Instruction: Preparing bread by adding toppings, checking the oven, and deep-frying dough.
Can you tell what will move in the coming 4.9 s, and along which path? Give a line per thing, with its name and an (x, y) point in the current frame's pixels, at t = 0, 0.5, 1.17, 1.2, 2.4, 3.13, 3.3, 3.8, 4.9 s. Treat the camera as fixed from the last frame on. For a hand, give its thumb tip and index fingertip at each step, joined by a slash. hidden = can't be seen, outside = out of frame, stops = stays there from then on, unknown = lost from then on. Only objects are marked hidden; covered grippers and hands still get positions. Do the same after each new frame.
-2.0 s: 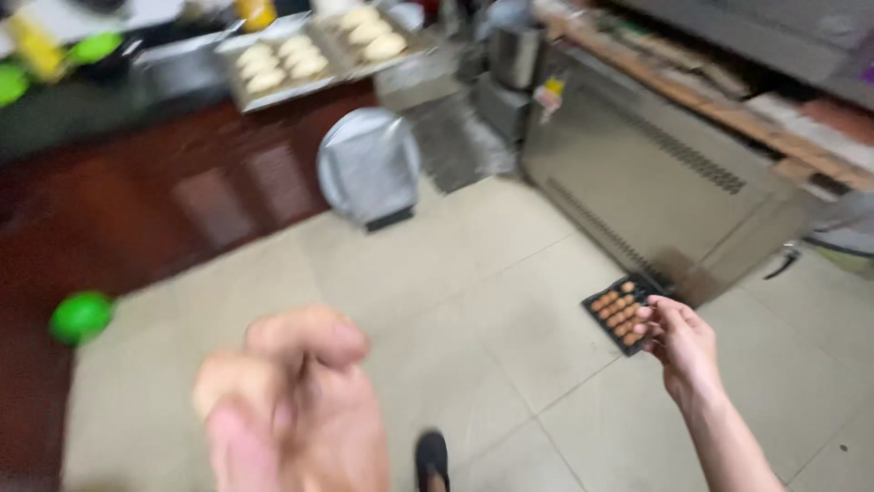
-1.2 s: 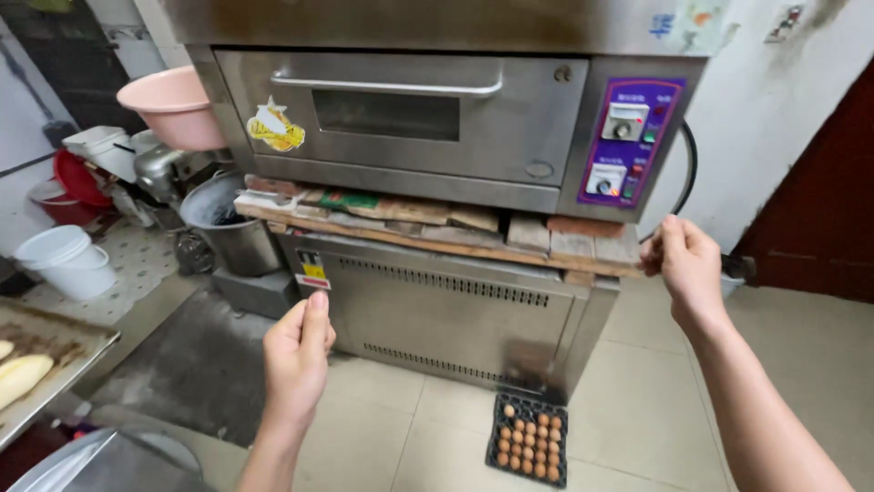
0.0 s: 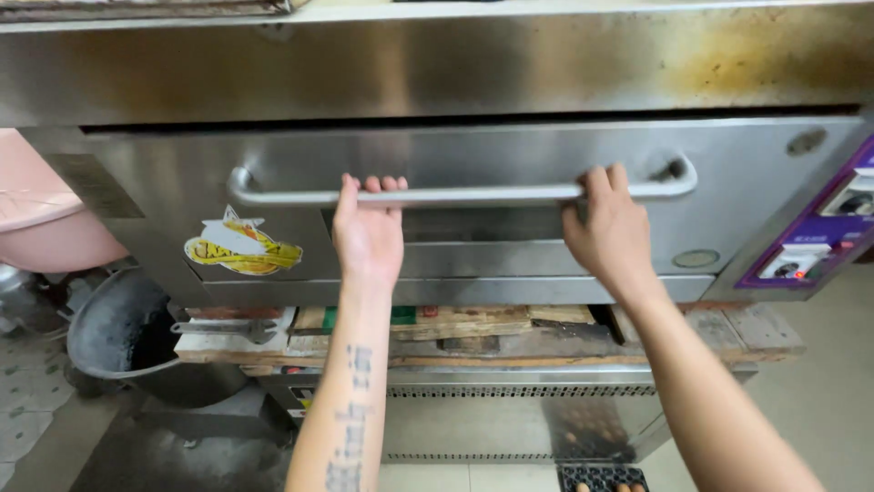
steel oven door with window and handle: (471, 205) (450, 245) (465, 207) (465, 207) (472, 212) (472, 212) (472, 212) (467, 210) (451, 328)
red and black pliers: hidden hidden hidden hidden outside (830, 71) (786, 124) outside (457, 253)
white pot holder with black trim: outside outside outside outside outside outside (315, 235) (402, 174) (429, 432)
left hand: (338, 173)/(355, 184) (333, 269)/(350, 284) (348, 174)/(362, 176) (349, 174)/(362, 176) outside outside (298, 241)/(303, 220) (371, 176)/(384, 155) (399, 410)/(418, 394)
right hand: (571, 215)/(583, 191) (581, 299)/(596, 273) (569, 212)/(587, 173) (569, 213)/(587, 173) outside (845, 82)/(829, 144) (807, 144)/(763, 183) outside (449, 224)/(471, 258)

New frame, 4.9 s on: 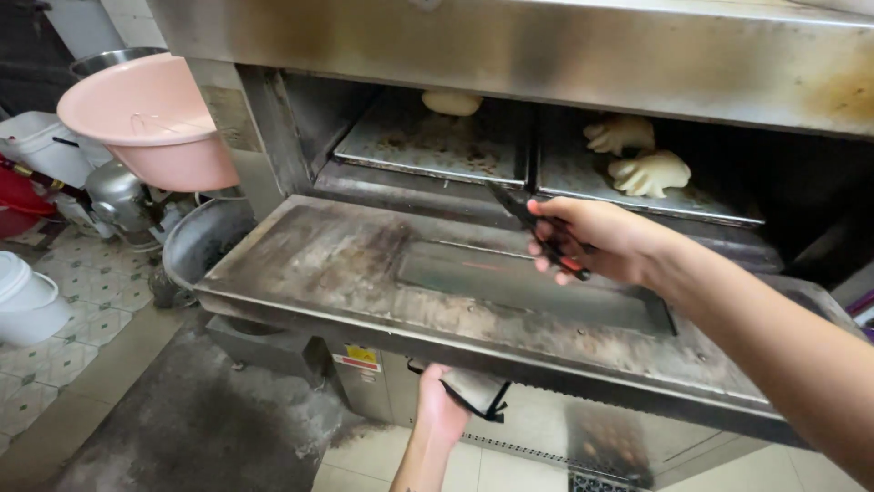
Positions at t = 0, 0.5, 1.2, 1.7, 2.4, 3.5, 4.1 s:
steel oven door with window and handle: (512, 301) (490, 290) stops
red and black pliers: (539, 230) (482, 203) (471, 220) (475, 414) (623, 285) (700, 461) outside
white pot holder with black trim: (471, 390) (339, 393) (241, 396) (351, 411) (430, 383) (106, 481) (130, 242)
baking tray with one sesame bun: (437, 139) (435, 135) (410, 148) (398, 263) (421, 279) (354, 399) (459, 390)
left hand: (449, 363)/(467, 355) (331, 387)/(339, 386) (222, 403)/(234, 411) (329, 405)/(346, 390) (433, 395)/(417, 385) outside/(132, 472) (129, 260)/(129, 253)
right hand: (537, 204)/(552, 236) (477, 185)/(485, 203) (466, 209)/(477, 230) (465, 397)/(486, 431) (615, 266)/(627, 312) (699, 441)/outside outside

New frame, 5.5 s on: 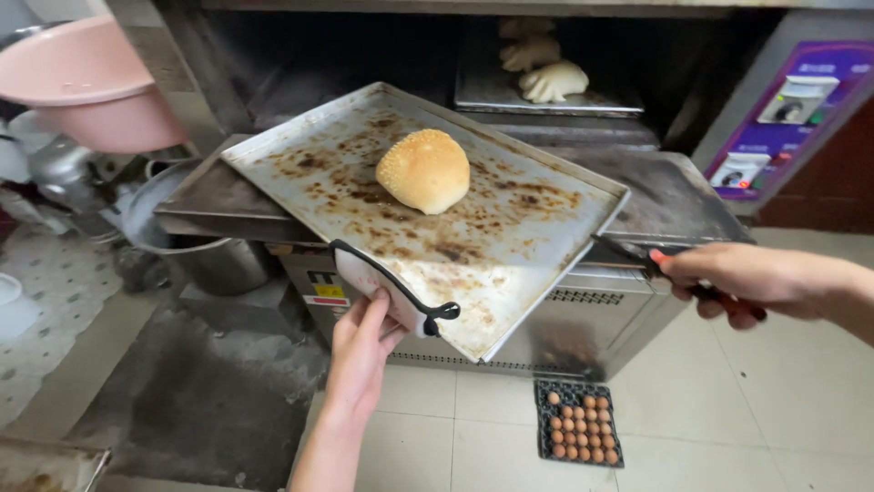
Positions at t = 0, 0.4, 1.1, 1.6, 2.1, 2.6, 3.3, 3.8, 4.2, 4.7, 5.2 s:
red and black pliers: (666, 267) (610, 350) (342, 241) (379, 128) (377, 105) (462, 114) (585, 127) (598, 151) (631, 263) (580, 360) (758, 205)
white pot holder with black trim: (385, 290) (267, 282) outside (103, 307) (138, 315) (186, 267) (276, 235) (275, 277) (338, 327) (502, 355) (565, 329)
baking tray with one sesame bun: (430, 212) (422, 235) (320, 141) (358, 79) (366, 70) (368, 77) stops
baking tray with three crab-shaped breads: (544, 79) (544, 79) (544, 79) (544, 79) (544, 79) (544, 79) (546, 83) (549, 97) (554, 152) (524, 199) (524, 200)
left hand: (380, 297)/(397, 292) (263, 291)/(277, 283) outside (87, 315)/(101, 312) (126, 331)/(131, 320) (173, 284)/(180, 269) (264, 251)/(265, 233) (260, 295)/(261, 274) (323, 340)/(332, 326) (485, 363)/(490, 353) (577, 333)/(551, 325)
right hand: (668, 261)/(692, 301) (632, 347)/(632, 389) (349, 230)/(358, 248) (378, 118)/(382, 123) (378, 101)/(383, 105) (462, 104)/(471, 117) (581, 114)/(589, 127) (595, 139)/(605, 160) (628, 246)/(642, 288) (571, 336)/(597, 390) (743, 184)/(769, 217)

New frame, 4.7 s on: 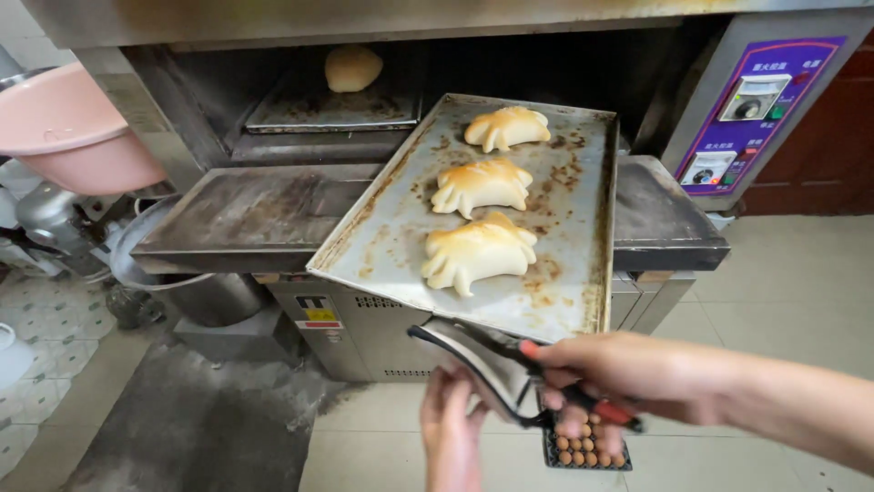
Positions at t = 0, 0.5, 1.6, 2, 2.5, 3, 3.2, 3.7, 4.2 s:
red and black pliers: (546, 372) (720, 199) (699, 316) (698, 321) (744, 193) (760, 213) (828, 260) outside (702, 388)
white pot holder with black trim: (481, 369) (541, 338) (172, 269) (389, 339) (496, 296) (513, 302) (545, 330) (473, 294) (322, 347)
baking tray with three crab-shaped breads: (485, 212) (495, 210) (490, 216) (501, 220) (512, 214) (537, 229) (581, 247) (632, 289) (573, 236)
left hand: (464, 379)/(469, 368) (552, 342)/(528, 335) (195, 280)/(189, 275) (391, 345)/(393, 334) (505, 310)/(505, 303) (521, 316)/(513, 312) (548, 343)/(541, 337) (474, 310)/(479, 302) (317, 359)/(325, 348)
right hand: (537, 348)/(565, 402) (704, 180)/(732, 211) (698, 297)/(726, 346) (715, 306)/(708, 343) (739, 181)/(767, 210) (754, 206)/(791, 238) (836, 258)/(866, 285) outside (715, 366)/(715, 411)

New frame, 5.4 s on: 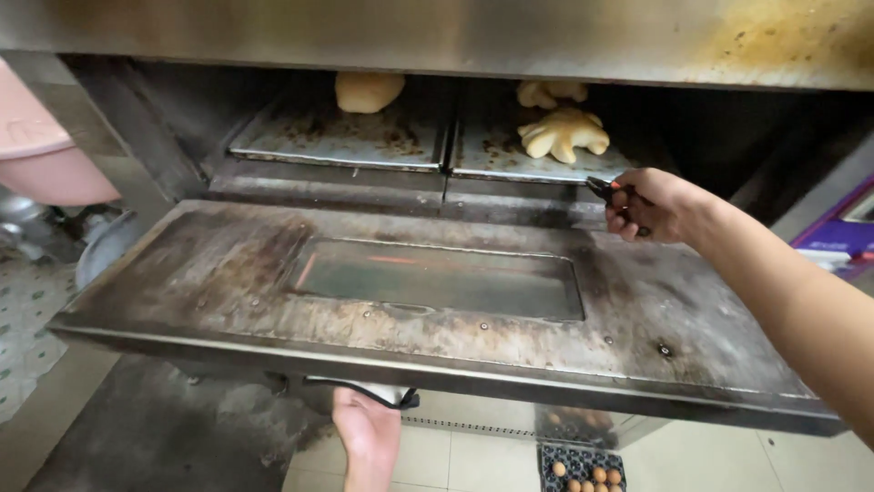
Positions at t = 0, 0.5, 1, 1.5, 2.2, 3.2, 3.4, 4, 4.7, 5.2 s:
steel oven door with window and handle: (437, 301) (424, 279) (442, 189) (435, 176) (435, 176) (435, 176) (435, 176) hidden hidden hidden
red and black pliers: (615, 201) (708, 285) (767, 238) (721, 77) outside outside hidden hidden hidden hidden
white pot holder with black trim: (366, 392) (358, 367) (351, 182) (365, 185) outside outside hidden hidden hidden hidden
left hand: (354, 383)/(366, 368) (335, 357)/(356, 326) (339, 174)/(351, 157) (354, 185)/(367, 179) outside outside unknown
right hand: (611, 186)/(626, 198) (712, 263)/(693, 337) (798, 262)/(743, 325) (748, 138)/(698, 201) outside (821, 78)/(832, 56) outside unknown

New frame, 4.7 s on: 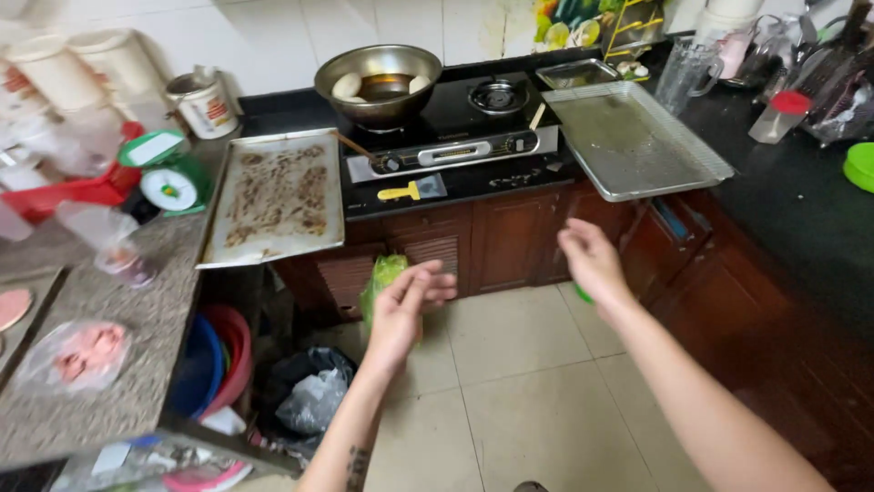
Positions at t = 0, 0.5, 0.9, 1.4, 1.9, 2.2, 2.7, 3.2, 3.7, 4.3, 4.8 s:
wooden chopstick: (354, 148) (354, 148) (354, 148) (354, 148) (335, 73) (371, 43) (363, 63) (323, 63) (322, 79) stops
wooden chopstick: (359, 148) (359, 148) (359, 148) (359, 148) (338, 69) (377, 49) (454, 29) (408, 42) (383, 70) (386, 57) (388, 54)
left hand: (422, 275)/(438, 265) (384, 175)/(382, 162) (371, 183)/(368, 164) (372, 163)/(372, 146) (348, 74)/(340, 66) (373, 51)/(369, 40) (356, 50)/(355, 49) (323, 53)/(323, 47) (321, 64)/(321, 64) (317, 59)/(316, 61) (315, 58)/(316, 57)
right hand: (563, 237)/(570, 223) (536, 123)/(528, 124) (482, 88)/(473, 93) (437, 59)/(429, 65) (359, 66)/(345, 48) (380, 51)/(378, 49) (451, 17)/(449, 26) (410, 26)/(403, 30) (383, 51)/(381, 60) (388, 36)/(382, 46) (389, 35)/(383, 44)

